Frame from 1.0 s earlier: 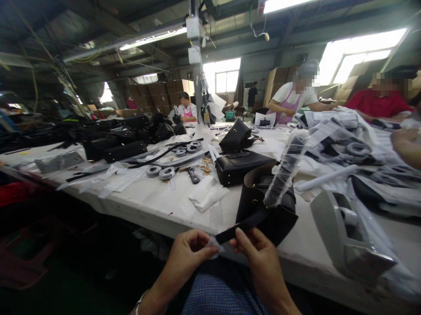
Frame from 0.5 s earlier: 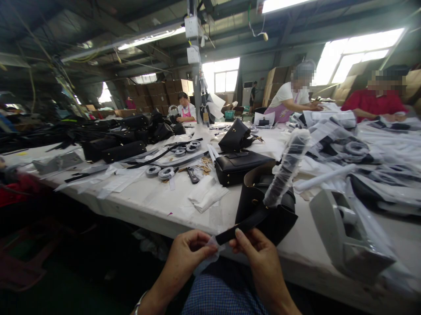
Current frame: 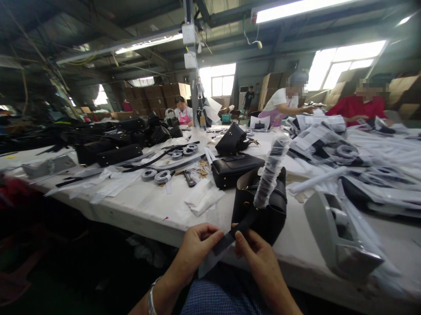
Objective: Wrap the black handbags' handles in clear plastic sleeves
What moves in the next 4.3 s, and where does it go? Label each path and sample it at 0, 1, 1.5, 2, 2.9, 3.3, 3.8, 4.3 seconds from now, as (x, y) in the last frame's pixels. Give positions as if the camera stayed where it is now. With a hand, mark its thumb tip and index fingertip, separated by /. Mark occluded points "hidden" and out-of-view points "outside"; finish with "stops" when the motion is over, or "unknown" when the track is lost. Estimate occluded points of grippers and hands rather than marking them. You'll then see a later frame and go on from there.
black handbag: (260, 206) (257, 200) (255, 199) (257, 198) (261, 205) stops
clear plastic sleeve: (214, 255) (238, 237) (243, 219) (241, 224) (240, 225) (242, 225) stops
left hand: (225, 231)/(224, 236) (242, 214)/(245, 217) (242, 220)/(249, 215) (235, 247)/(249, 239) (247, 222)/(243, 220) unknown
right hand: (236, 232)/(232, 236) (247, 214)/(247, 221) (248, 209)/(247, 224) (247, 210)/(247, 228) (328, 227)/(323, 224) (370, 235)/(358, 239) (372, 267)/(364, 266) (272, 238)/(267, 246)

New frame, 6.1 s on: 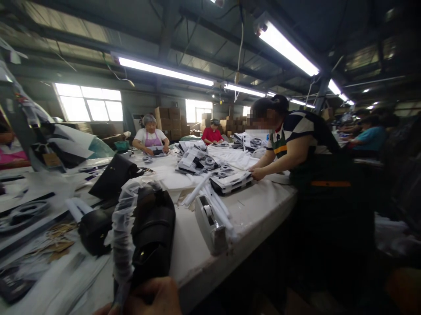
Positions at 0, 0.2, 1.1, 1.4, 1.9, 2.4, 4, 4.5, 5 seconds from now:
black handbag: hidden (144, 243) (134, 250) (135, 250) (112, 277) (100, 273) (62, 197) stops
clear plastic sleeve: hidden outside outside outside (117, 301) (176, 254) hidden hidden hidden
coiled strap in plastic: outside outside outside outside outside outside outside outside (94, 296)

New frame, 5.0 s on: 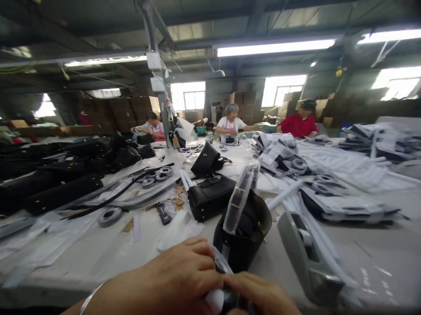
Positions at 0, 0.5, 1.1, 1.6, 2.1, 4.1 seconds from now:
black handbag: (242, 232) (248, 239) (257, 247) (255, 251) (243, 246) (239, 208)
clear plastic sleeve: hidden (248, 276) (266, 288) (261, 292) (229, 281) hidden
coiled strap in plastic: (220, 276) (271, 215) hidden hidden hidden hidden
left hand: outside/(231, 300) (247, 184)/(247, 185) (252, 189)/(245, 186) (257, 192)/(249, 187) (254, 191)/(251, 191) unknown

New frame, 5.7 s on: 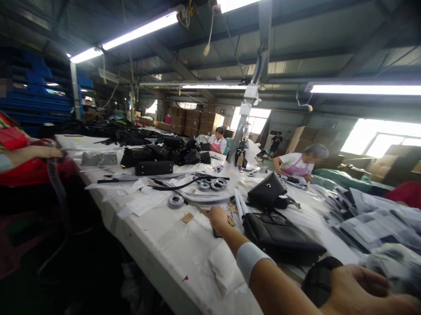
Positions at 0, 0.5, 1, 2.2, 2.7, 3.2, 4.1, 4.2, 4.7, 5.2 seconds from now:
black handbag: (327, 282) (336, 292) hidden hidden outside outside outside outside outside outside
white paper strip: hidden hidden (357, 225) (374, 298) (377, 308) (370, 295) (362, 287) (364, 294) outside outside
right hand: (208, 218)/(212, 215) (203, 223)/(206, 219) outside outside outside/(408, 306) outside outside outside outside outside

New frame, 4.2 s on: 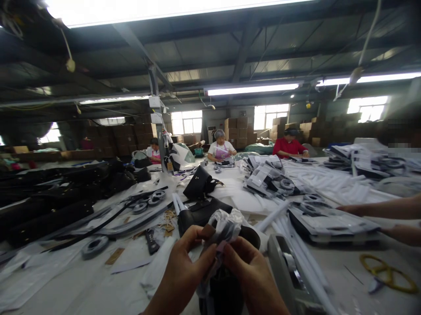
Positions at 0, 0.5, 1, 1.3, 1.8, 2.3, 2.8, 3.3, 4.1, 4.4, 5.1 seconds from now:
black handbag: (227, 278) (234, 279) (234, 283) (237, 286) (234, 287) (240, 286) (236, 266) (234, 263) (227, 270) (222, 276) (222, 278)
clear plastic sleeve: hidden hidden hidden hidden hidden (222, 310) (221, 301) (219, 297) (211, 301) (207, 303) (208, 303)
white paper strip: (209, 232) (220, 244) (219, 248) (219, 258) (223, 249) (217, 247) (212, 246) (211, 245) (217, 250) stops
left hand: (219, 242)/(216, 240) (222, 249)/(225, 251) (219, 247)/(219, 254) (216, 258)/(223, 253) (219, 265)/(219, 241) (219, 250)/(212, 240) (214, 245)/(203, 235) (211, 245)/(201, 235) (215, 253)/(209, 241) stops
right hand: (224, 246)/(219, 242) (226, 247)/(219, 242) (222, 249)/(220, 247) (221, 251)/(224, 252) (229, 256)/(221, 249) (220, 256)/(218, 252) (310, 283)/(311, 289) (320, 293)/(313, 293) (232, 269)/(232, 282) (218, 254)/(216, 259) (223, 260)/(219, 262)

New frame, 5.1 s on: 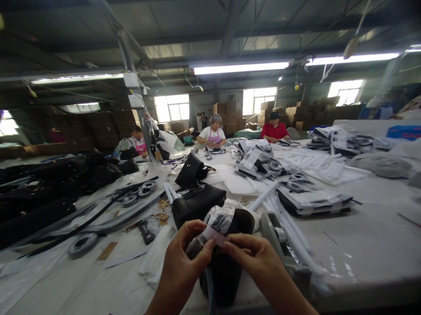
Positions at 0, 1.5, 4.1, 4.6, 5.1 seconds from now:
black handbag: (224, 264) (230, 260) (225, 251) stops
white paper strip: (214, 236) (216, 240) (215, 223) stops
thin pale string loop: hidden hidden (157, 163) (214, 197) (245, 247)
left hand: (212, 238)/(205, 228) (215, 249)/(211, 234) (160, 157)/(159, 160) (202, 154)/(201, 157) (201, 206)/(199, 206)
right hand: (222, 246)/(218, 248) (216, 241)/(218, 227) (214, 199)/(214, 187) (214, 188)/(207, 189) (244, 234)/(243, 237)

